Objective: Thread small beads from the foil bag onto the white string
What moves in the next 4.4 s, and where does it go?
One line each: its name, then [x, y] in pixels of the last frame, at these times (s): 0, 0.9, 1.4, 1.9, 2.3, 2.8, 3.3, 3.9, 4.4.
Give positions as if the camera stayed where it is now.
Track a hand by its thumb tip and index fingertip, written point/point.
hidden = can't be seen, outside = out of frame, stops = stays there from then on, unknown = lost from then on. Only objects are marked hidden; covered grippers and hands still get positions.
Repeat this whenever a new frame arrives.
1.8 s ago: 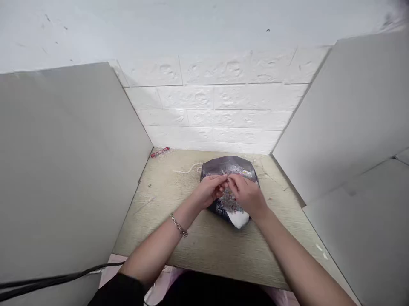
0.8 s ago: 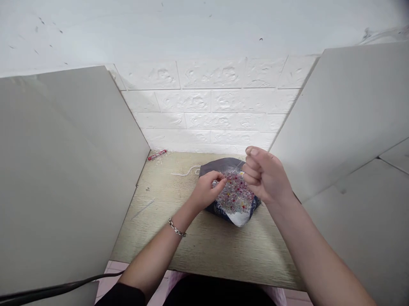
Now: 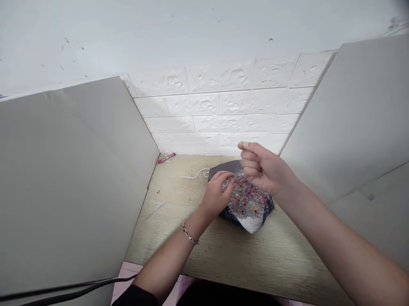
handful of small beads: hidden [247, 194] [247, 193] [250, 191] [256, 191] [249, 195] stops
left hand: [232, 182]/[236, 177] [234, 183]/[238, 187] [238, 189]/[243, 189] unknown
right hand: [245, 143]/[250, 148] [246, 179]/[244, 180] [257, 178]/[242, 175] [249, 179]/[244, 173] [252, 179]/[247, 170] [245, 182]/[239, 173] [242, 185]/[238, 178] [255, 180]/[242, 177] [254, 179]/[238, 175]

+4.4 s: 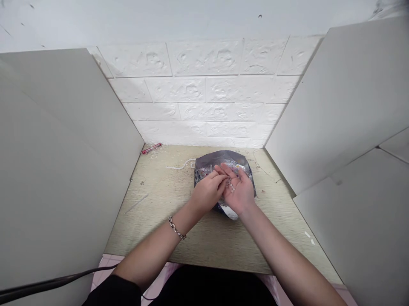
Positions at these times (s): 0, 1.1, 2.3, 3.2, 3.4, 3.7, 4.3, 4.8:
left hand: [227, 181]/[230, 180] [224, 177]/[225, 179] [221, 172]/[220, 167] [220, 175]/[220, 173] stops
right hand: [238, 169]/[223, 165] [225, 174]/[223, 173] [229, 171]/[227, 169] [227, 173]/[225, 170] stops

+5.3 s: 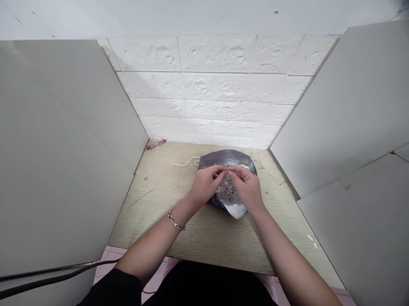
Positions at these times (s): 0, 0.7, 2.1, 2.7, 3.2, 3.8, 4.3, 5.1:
thin string with threaded beads: [227, 173] [219, 184] [227, 171] [227, 172] [227, 173] [224, 176] [224, 177] [223, 180]

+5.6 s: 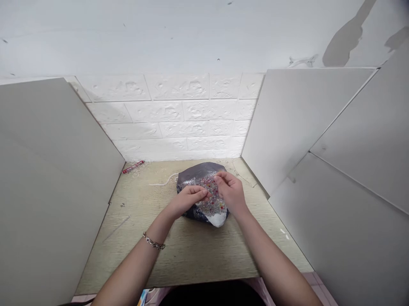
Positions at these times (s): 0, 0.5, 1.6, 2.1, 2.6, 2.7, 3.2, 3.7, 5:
thin string with threaded beads: [207, 192] [204, 192] [202, 191] [200, 190] [197, 180] [198, 182] [208, 187] [207, 191] [199, 199]
left hand: [209, 191]/[211, 198] [210, 191]/[215, 190] [200, 182]/[202, 192] [200, 182]/[205, 184] [194, 178]/[200, 184] [196, 181]/[203, 184] [206, 192]/[209, 189] [207, 194]/[207, 194] [199, 182]/[193, 187]
right hand: [215, 177]/[215, 178] [207, 188]/[205, 191] unknown

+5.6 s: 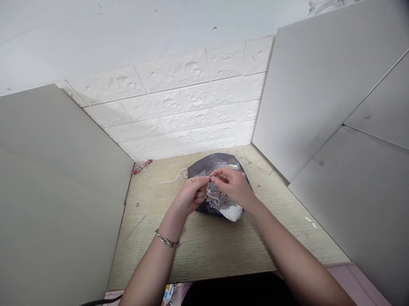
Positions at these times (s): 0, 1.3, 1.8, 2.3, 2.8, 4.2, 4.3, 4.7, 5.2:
thin string with threaded beads: [213, 193] [212, 195] [211, 195] [211, 194] [212, 193] [213, 185] stops
left hand: [210, 178]/[208, 184] [210, 178]/[211, 177] [210, 180]/[212, 178] [210, 181]/[212, 178] [210, 181]/[211, 178] [211, 183]/[215, 175] stops
right hand: [213, 179]/[211, 179] [217, 172]/[217, 173] [217, 175]/[216, 175] [217, 175]/[217, 175] [217, 175]/[217, 176] stops

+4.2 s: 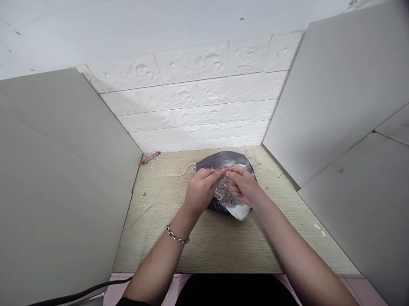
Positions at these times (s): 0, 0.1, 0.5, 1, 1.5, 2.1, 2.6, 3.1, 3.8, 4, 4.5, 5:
thin string with threaded beads: [223, 181] [223, 181] [223, 179] [223, 179] [221, 179] [221, 182] [220, 179] [221, 179] [220, 183] [220, 185] stops
left hand: [221, 178]/[226, 171] [221, 178]/[226, 172] [220, 175]/[223, 171] [222, 177]/[225, 173] [220, 180]/[223, 177] [224, 174]/[223, 179] [221, 174]/[223, 175] [220, 176]/[223, 175] [220, 175]/[224, 175] [222, 174]/[225, 177] [222, 173]/[223, 179] [219, 172]/[223, 174]
right hand: [226, 173]/[224, 174] [225, 173]/[224, 174] [227, 171]/[228, 173] [226, 173]/[227, 175] [237, 168]/[237, 168] [225, 174]/[225, 175] [226, 171]/[221, 168] [225, 172]/[219, 169] [224, 174]/[218, 170] [223, 175]/[217, 171] [224, 177]/[221, 178] [225, 175]/[224, 177]

